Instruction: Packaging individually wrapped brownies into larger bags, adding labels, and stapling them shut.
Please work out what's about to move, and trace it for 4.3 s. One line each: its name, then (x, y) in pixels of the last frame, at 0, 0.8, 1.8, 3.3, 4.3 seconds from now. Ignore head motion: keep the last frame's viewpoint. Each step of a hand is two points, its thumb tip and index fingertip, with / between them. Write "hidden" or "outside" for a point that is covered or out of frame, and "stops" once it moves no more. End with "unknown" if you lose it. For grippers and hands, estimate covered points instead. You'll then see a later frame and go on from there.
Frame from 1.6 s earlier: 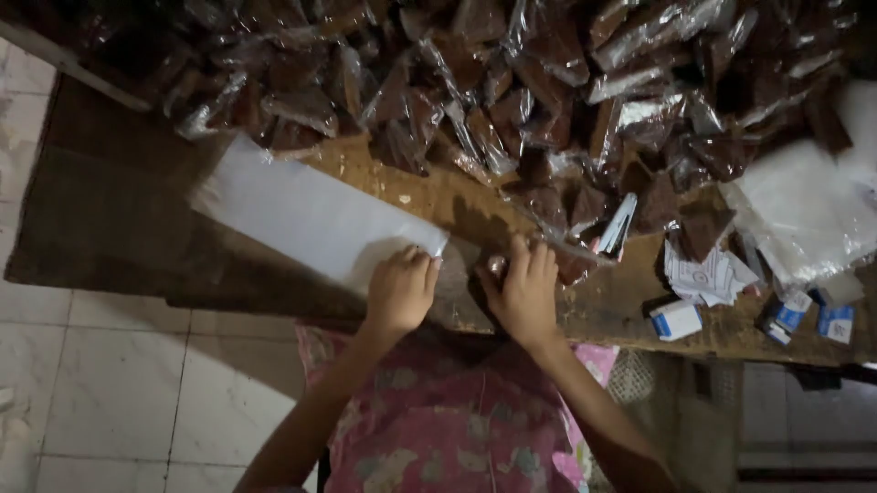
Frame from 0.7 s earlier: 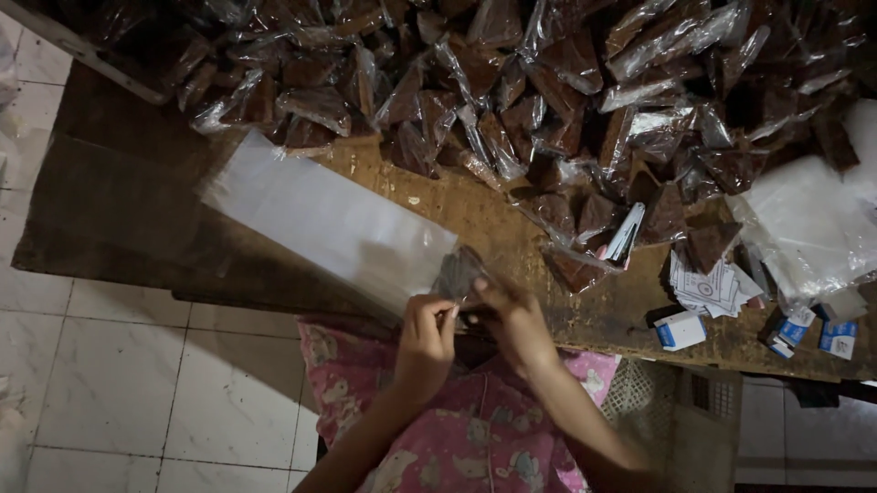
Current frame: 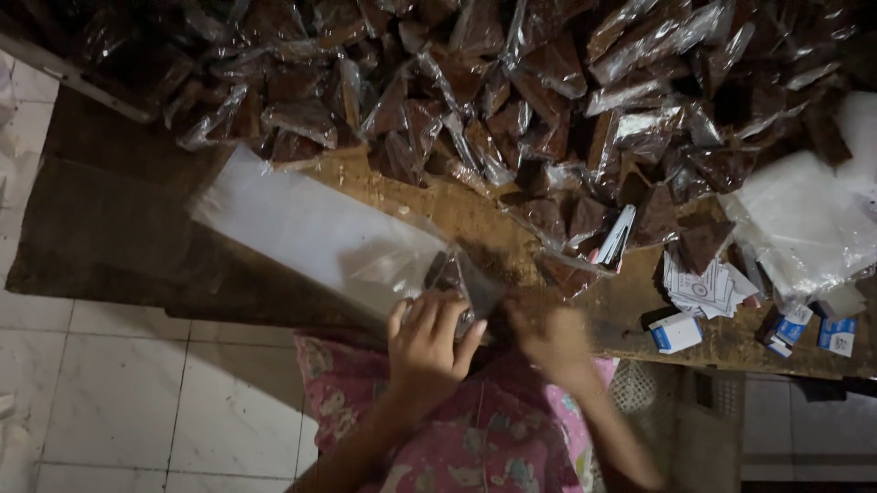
clear plastic bag: (354, 246) (354, 249) (368, 254) (389, 214) (402, 243)
wrapped triangular brownie: (448, 278) (445, 272) hidden (416, 238) (420, 251)
wrapped triangular brownie: (566, 274) (530, 269) (481, 312) hidden (461, 287)
wrapped triangular brownie: (541, 220) hidden hidden (525, 263) (491, 319)
left hand: (481, 322)/(467, 307) (516, 262)/(515, 236) (483, 347)/(484, 279) (458, 297)/(469, 248) (458, 322)/(455, 320)
right hand: (509, 305)/(515, 329) (551, 273)/(560, 245) (485, 349)/(485, 297) (496, 286)/(542, 235) (501, 304)/(483, 288)

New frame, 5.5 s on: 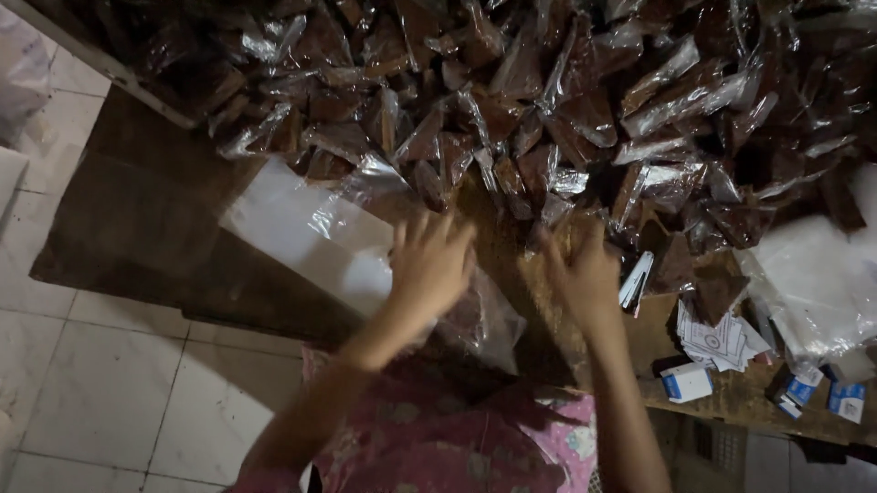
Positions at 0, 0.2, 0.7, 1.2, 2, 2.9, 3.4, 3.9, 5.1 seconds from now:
clear plastic bag: (445, 290) (445, 290) (445, 290) (433, 255) (443, 270) (441, 265) (437, 261) (430, 247) (455, 251)
wrapped triangular brownie: hidden hidden hidden (427, 253) (431, 258) (426, 253) (426, 252) (418, 229) (443, 215)
wrapped triangular brownie: (473, 312) (473, 312) (473, 312) (473, 312) (473, 312) (473, 288) hidden hidden hidden
wrapped triangular brownie: (551, 219) (562, 220) (569, 279) (556, 296) (570, 310) (581, 298) (529, 327) (489, 321) hidden
wrapped triangular brownie: (433, 185) (450, 153) (495, 212) (520, 251) (561, 317) hidden hidden hidden hidden
left hand: (469, 253)/(474, 234) (454, 198)/(454, 192) (476, 242)/(456, 245) (503, 322)/(492, 288) (559, 342)/(548, 298) (548, 358)/(541, 317) (527, 366)/(517, 308) (485, 332)/(481, 320) (498, 323)/(508, 288)
right hand: (522, 235)/(562, 226) (528, 227)/(570, 207) (569, 291)/(592, 274) (543, 316)/(583, 278) (629, 329)/(585, 294) (564, 310)/(604, 290) (515, 326)/(544, 304) (499, 337)/(498, 317) (702, 336)/(733, 339)

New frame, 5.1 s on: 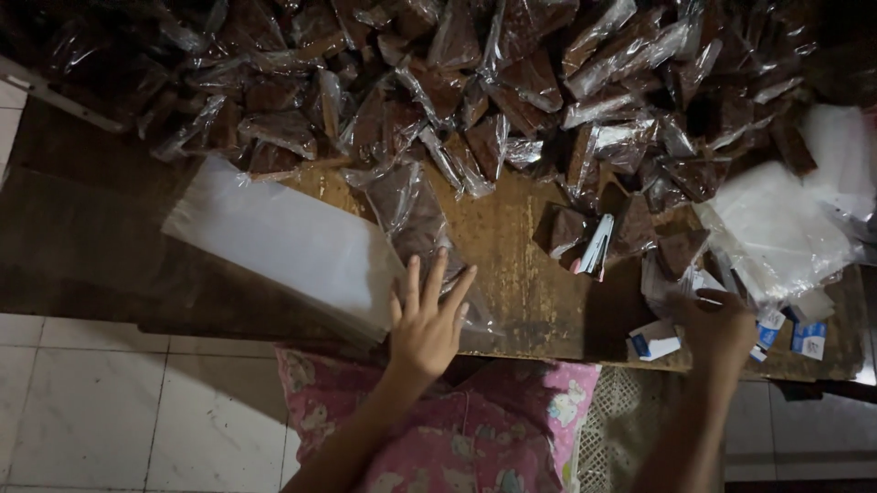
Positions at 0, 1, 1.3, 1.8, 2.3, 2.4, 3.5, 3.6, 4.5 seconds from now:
clear plastic bag: (418, 236) (445, 261) (449, 267) (462, 274) (445, 265) (445, 265) (440, 253) (440, 255) (420, 250)
white printed paper label: (702, 288) (485, 307) (503, 317) (543, 335) (482, 301) (489, 297) (473, 291) (466, 290) (428, 235)
wrapped triangular brownie: (401, 200) (416, 224) (417, 229) (423, 231) (418, 231) (418, 231) hidden hidden hidden
left hand: (467, 304)/(473, 267) (530, 373)/(518, 380) (527, 370)/(513, 378) (530, 370)/(532, 367) (535, 374)/(532, 384) (534, 372)/(529, 384) (439, 230)/(413, 198) (438, 229)/(414, 199) (440, 247)/(423, 203)
right hand: (670, 295)/(700, 295) (509, 327)/(506, 317) (522, 342)/(518, 332) (569, 357)/(567, 347) (502, 310)/(518, 319) (513, 308)/(516, 312) (490, 294)/(493, 327) (478, 291)/(487, 319) (484, 321)/(461, 329)

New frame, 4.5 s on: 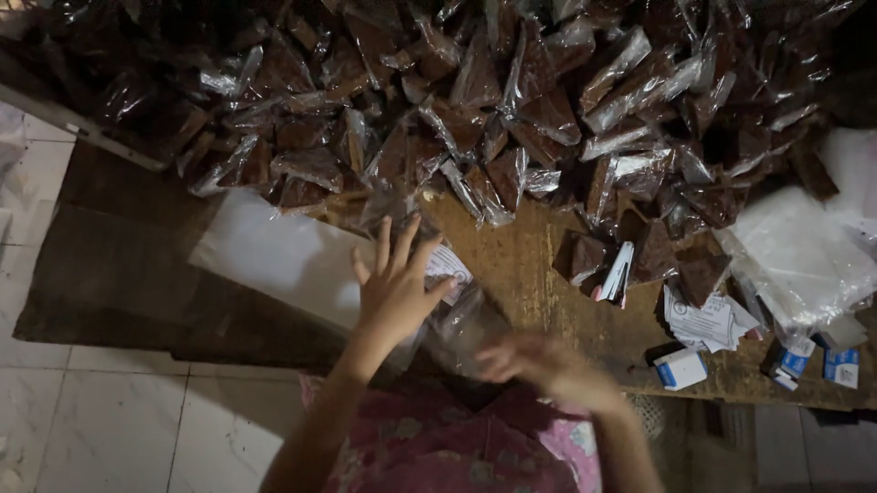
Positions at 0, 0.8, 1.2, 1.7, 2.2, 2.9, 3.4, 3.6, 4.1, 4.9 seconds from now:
clear plastic bag: (438, 283) (431, 280) (431, 280) (429, 283) (441, 276) (445, 308) (442, 303) (444, 306) (455, 314) (617, 349)
white printed paper label: (447, 270) (430, 275) (430, 275) (433, 282) (445, 274) (433, 289) (443, 280) (443, 283) hidden hidden
wrapped triangular brownie: hidden (613, 270) (569, 292) (493, 380) (482, 320) (506, 351) (489, 332) (493, 338) hidden hidden
wrapped triangular brownie: (486, 194) (495, 213) (486, 207) stops
left hand: (457, 278)/(439, 235) (511, 233)/(485, 202) (519, 325)/(486, 264) (489, 370)/(486, 360) (514, 365)/(510, 357) (490, 314)/(484, 280) (496, 336)/(482, 280) (494, 332)/(480, 278) (496, 327)/(485, 250) (588, 347)/(599, 308)
right hand: (503, 354)/(480, 362) (635, 264)/(614, 263) (525, 307)/(597, 278) (502, 400)/(482, 369) (518, 352)/(502, 342) (497, 370)/(497, 350) (483, 368)/(495, 349) (477, 370)/(488, 332) (523, 304)/(513, 325) (711, 409)/(834, 280)

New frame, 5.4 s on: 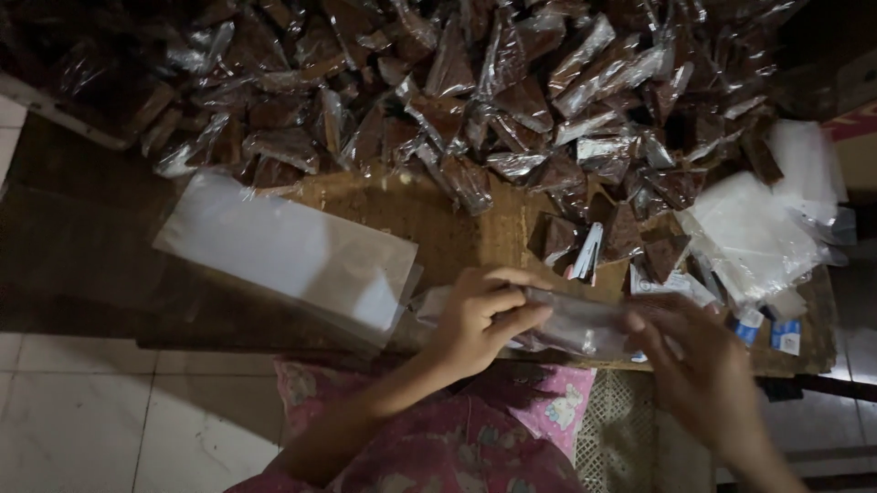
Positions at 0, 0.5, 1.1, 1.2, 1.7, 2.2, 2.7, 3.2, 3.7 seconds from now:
clear plastic bag: (551, 318) (528, 353) (542, 315) (541, 333) (548, 347) (547, 341) (553, 326) (509, 312) (490, 254)
small metal stapler: (586, 253) (586, 253) (586, 253) (586, 253) (586, 253) (591, 235) (634, 307) (616, 325) (596, 204)
left hand: (544, 311)/(547, 303) (545, 343)/(549, 304) (548, 308)/(539, 309) (547, 310)/(536, 317) (560, 307)/(534, 311) (546, 340)/(549, 323) (544, 319)/(540, 319) (558, 360)/(558, 334) (532, 304)/(450, 245)
right hand: (634, 317)/(623, 318) (551, 331)/(544, 336) (543, 338)/(565, 248) (544, 346)/(542, 285) (553, 319)/(533, 333) (587, 262)/(603, 242) (712, 293)/(641, 283) (689, 334)/(600, 321) (581, 206)/(564, 208)

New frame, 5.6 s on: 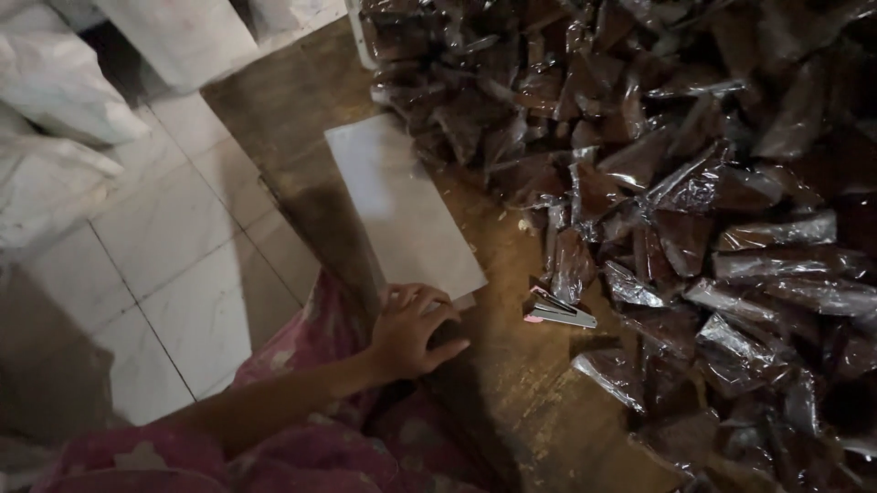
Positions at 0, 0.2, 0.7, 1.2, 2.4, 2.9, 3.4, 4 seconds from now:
wrapped triangular brownie: hidden hidden hidden hidden (569, 312) (553, 352) (539, 370) (525, 360)
wrapped triangular brownie: hidden hidden hidden hidden (566, 211) (548, 253) (476, 278) (472, 322)
left hand: (466, 342)/(450, 322) (469, 340)/(451, 324) (470, 338)/(457, 322) (436, 299)/(430, 283) (556, 260)/(567, 256) (541, 278)/(556, 249) (486, 300)/(470, 265) (454, 312)/(446, 303)

